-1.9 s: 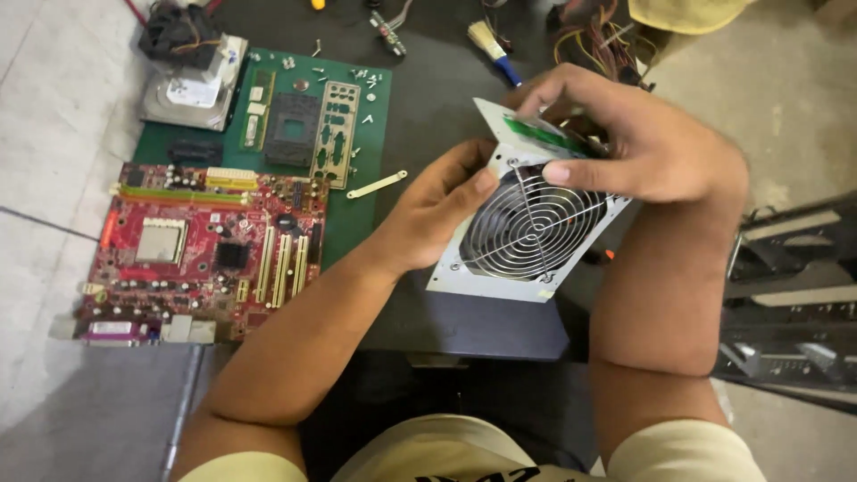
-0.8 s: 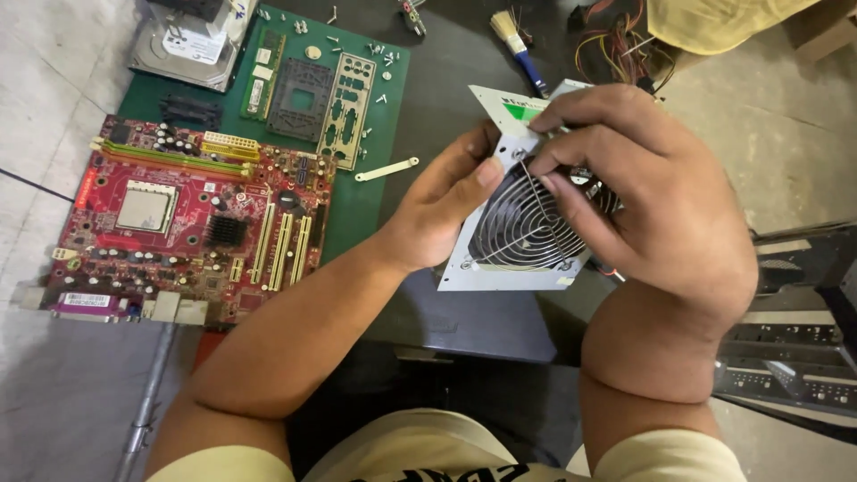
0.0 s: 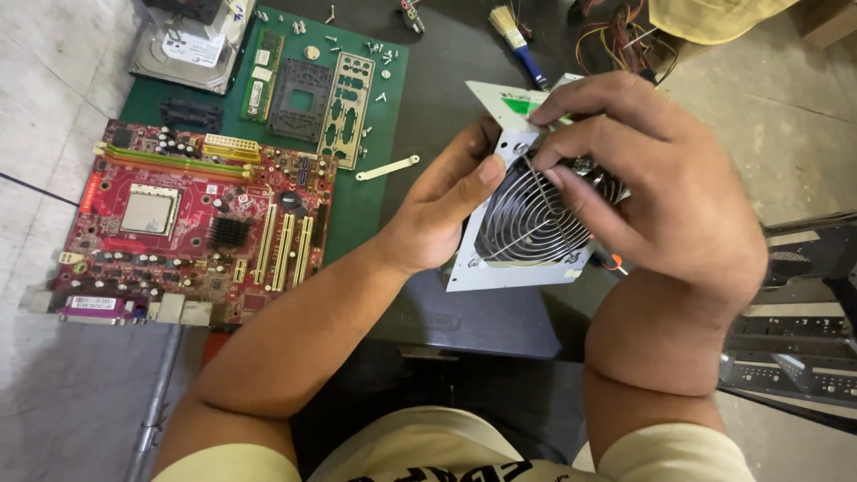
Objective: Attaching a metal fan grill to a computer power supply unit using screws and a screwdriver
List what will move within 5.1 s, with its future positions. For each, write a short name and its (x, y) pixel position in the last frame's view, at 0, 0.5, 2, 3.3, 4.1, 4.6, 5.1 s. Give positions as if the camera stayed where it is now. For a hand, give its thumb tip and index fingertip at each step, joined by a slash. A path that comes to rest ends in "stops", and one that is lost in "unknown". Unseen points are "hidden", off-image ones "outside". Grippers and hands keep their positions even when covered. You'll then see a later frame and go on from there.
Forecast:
grey power supply cover with fan and wire grill: (530, 201) (529, 195) (533, 197) (510, 164) (550, 141) (547, 136) (561, 124)
left hand: (494, 164)/(531, 134) (483, 144)/(522, 107) (461, 136)/(509, 119) (441, 118)/(477, 94) (466, 131)/(486, 84) (468, 123)/(483, 67) (477, 139)/(485, 68)
right hand: (551, 166)/(543, 159) (558, 145)/(549, 137) (570, 138)/(527, 135) (489, 248)/(527, 117) (531, 231)/(625, 146) (525, 228)/(580, 156) (525, 215)/(575, 171)

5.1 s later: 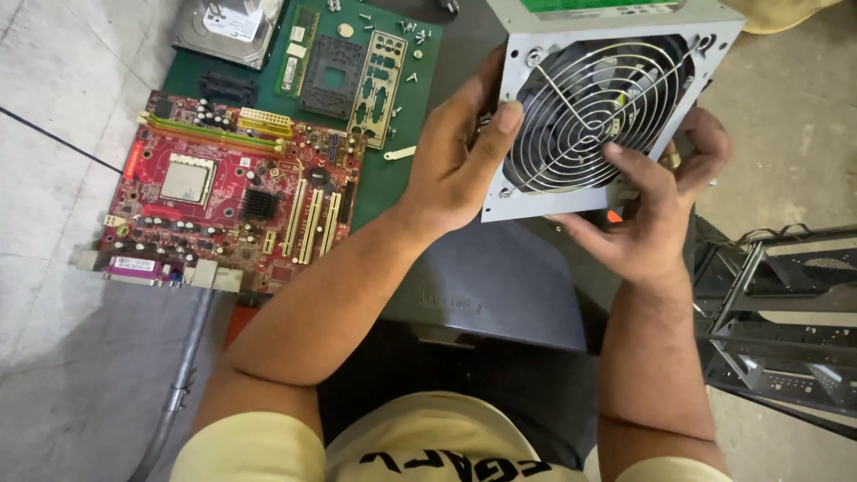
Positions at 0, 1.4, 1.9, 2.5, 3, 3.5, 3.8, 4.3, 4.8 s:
grey power supply cover with fan and wire grill: (600, 102) (576, 110) (523, 118) (531, 119) (541, 99) (537, 66) (527, 50) (537, 46) (529, 35)
small silver screw: hidden hidden (570, 227) hidden hidden hidden hidden (499, 82) (501, 72)
left hand: (511, 113)/(523, 40) (527, 109)/(525, 88) (467, 62)/(469, 42) (459, 56)/(460, 34) (483, 71)/(483, 37) (486, 60)/(476, 26) (497, 73)/(480, 39) (515, 98)/(490, 84) (508, 96)/(482, 72)
right hand: (554, 199)/(610, 153) (543, 203)/(596, 148) (648, 211)/(650, 208) (563, 233)/(562, 227) (676, 187)/(678, 168) (551, 77)/(558, 74) (520, 67)/(535, 57) (505, 84)/(511, 72) (505, 69)/(514, 69)

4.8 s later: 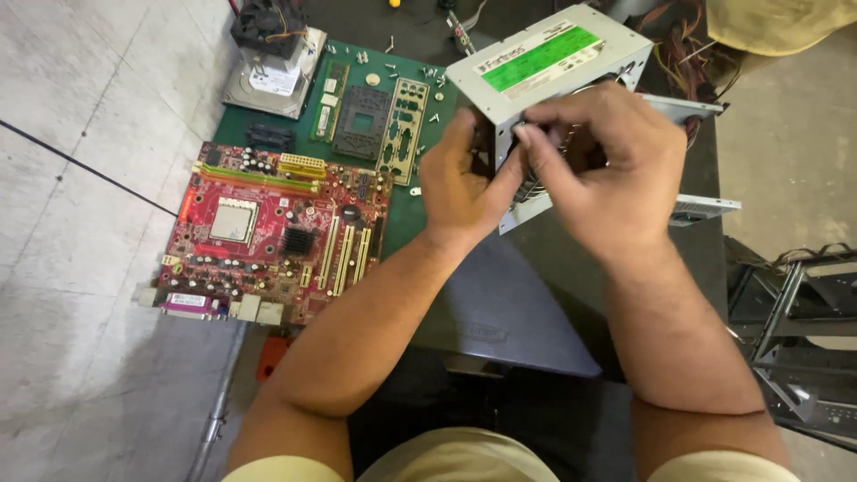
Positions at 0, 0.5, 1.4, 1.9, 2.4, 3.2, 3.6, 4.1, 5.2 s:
grey power supply cover with fan and wire grill: (542, 88) (544, 93) (554, 98) (564, 156) (568, 155) (567, 159) (570, 156) (562, 155) (544, 130)
orange and black screwdriver: (666, 282) (666, 282) (666, 282) (666, 282) (642, 273) (722, 262) (701, 248) (692, 232) (673, 219)
small silver screw: (518, 125) (514, 133) (518, 141) (498, 102) (505, 100) (536, 127) (538, 134) (527, 145) (525, 130)
left hand: (525, 143)/(500, 121) (524, 147)/(500, 125) (522, 155)/(501, 130) (514, 125)/(516, 97) (520, 124)/(520, 101) (545, 147)/(530, 125) (541, 152)/(522, 137) (537, 145)/(523, 125) (537, 139)/(501, 117)
right hand: (522, 123)/(530, 123) (520, 131)/(537, 139) (520, 137)/(540, 142) (697, 208)/(719, 264) (626, 275)/(641, 251) (815, 330)/outside (769, 312)/(819, 283) (761, 291)/(805, 264) (744, 274)/(743, 258)

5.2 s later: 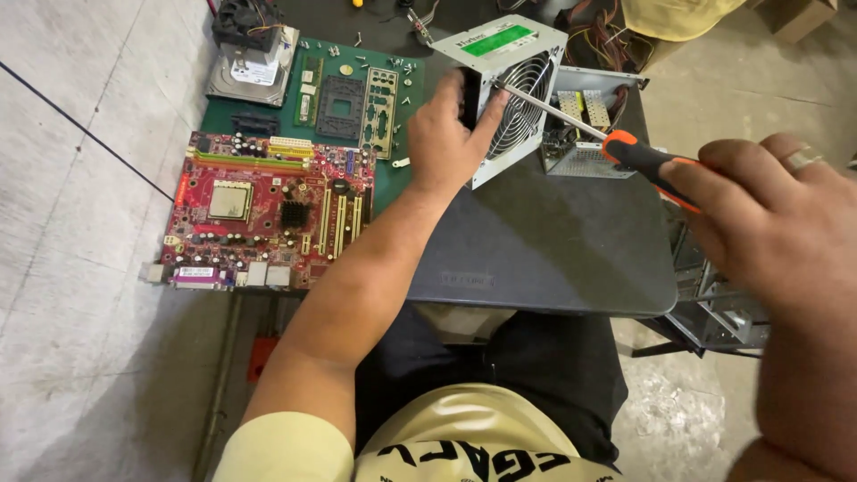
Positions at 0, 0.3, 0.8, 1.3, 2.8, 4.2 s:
grey power supply cover with fan and wire grill: (509, 91) (510, 93) (507, 92) (492, 86) (533, 83) (541, 91)
orange and black screwdriver: (619, 145) (621, 145) (608, 164) (618, 136) (629, 199) (635, 219)
small silver screw: (497, 83) (499, 87) (497, 85) (496, 84) (528, 113) (540, 120)
left hand: (504, 97)/(471, 85) (508, 99)/(474, 91) (504, 98)/(475, 92) (499, 93)/(462, 86) (528, 124)/(494, 96) (537, 134)/(506, 110)
right hand: (675, 178)/(672, 164) (668, 195)/(682, 153) (651, 196)/(673, 171) (670, 156)/(660, 147) (643, 238)/(675, 213) (643, 249)/(651, 234)

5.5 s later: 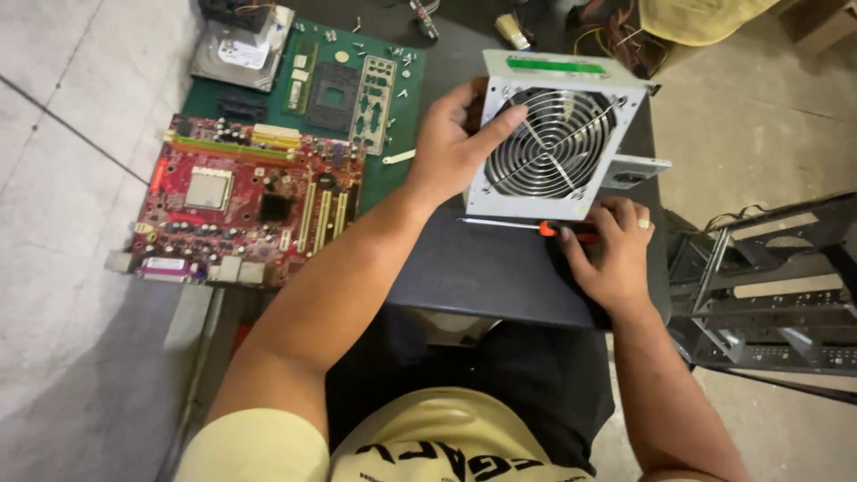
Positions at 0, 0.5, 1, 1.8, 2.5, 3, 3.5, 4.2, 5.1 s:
grey power supply cover with fan and wire grill: (552, 137) (555, 146) (530, 110) (562, 79) (521, 59) (481, 39) outside (800, 26) outside
orange and black screwdriver: (548, 229) (596, 219) (566, 200) stops
small silver screw: (508, 92) (513, 93) (478, 75) hidden hidden hidden outside outside outside
left hand: (516, 116)/(517, 89) (535, 112)/(520, 97) (502, 94)/(486, 72) (537, 71)/(534, 49) unknown
right hand: (565, 231)/(583, 216) (619, 217)/(592, 207) (592, 114)/(574, 96) (702, 151)/(672, 122) (396, 119)/(408, 121) (431, 78)/(440, 81) outside outside outside

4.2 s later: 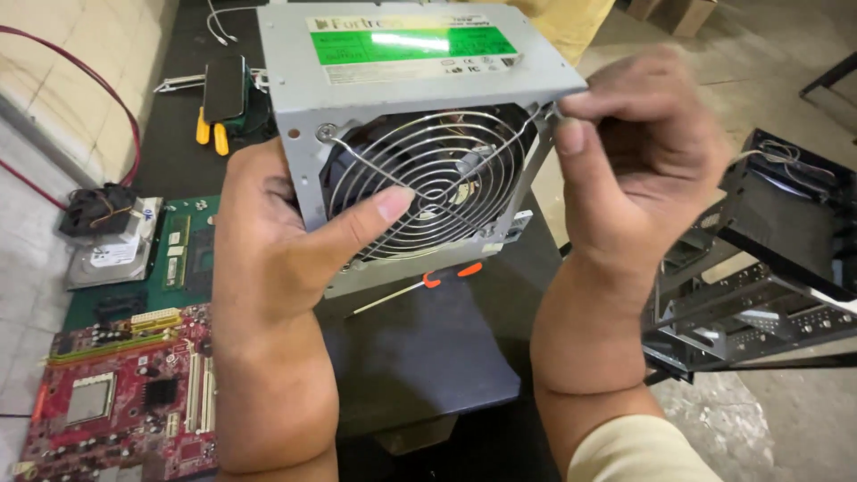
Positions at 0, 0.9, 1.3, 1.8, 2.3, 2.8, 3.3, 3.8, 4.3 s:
grey power supply cover with fan and wire grill: (422, 154) (414, 139) (417, 139) (410, 138) (405, 140) (364, 146) (345, 215) (181, 332) (164, 348)
orange and black screwdriver: (430, 280) (430, 280) (430, 280) (430, 280) (430, 280) (430, 280) (434, 281) (488, 306) (459, 356)
small silver screw: (327, 133) (369, 133) (379, 137) (368, 128) (357, 113) (270, 88) (255, 195) (145, 430) (145, 438)
small silver screw: (556, 110) (535, 89) (538, 84) (521, 84) (510, 75) (452, 46) (394, 132) (269, 270) (257, 279)
left hand: (403, 190)/(379, 193) (418, 182)/(395, 189) (425, 187)/(390, 197) (415, 180)/(388, 190) (404, 168)/(381, 168) (348, 152)/(324, 173) (321, 229)/(322, 236) (221, 396)/(141, 357) (211, 410)/(165, 368)
right hand: (565, 117)/(576, 112) (543, 92)/(560, 99) (547, 90)/(562, 94) (538, 90)/(548, 91) (518, 91)/(535, 79) (470, 263)/(481, 273) (456, 293)/(451, 272) (505, 348)/(506, 292) (483, 381)/(481, 339)

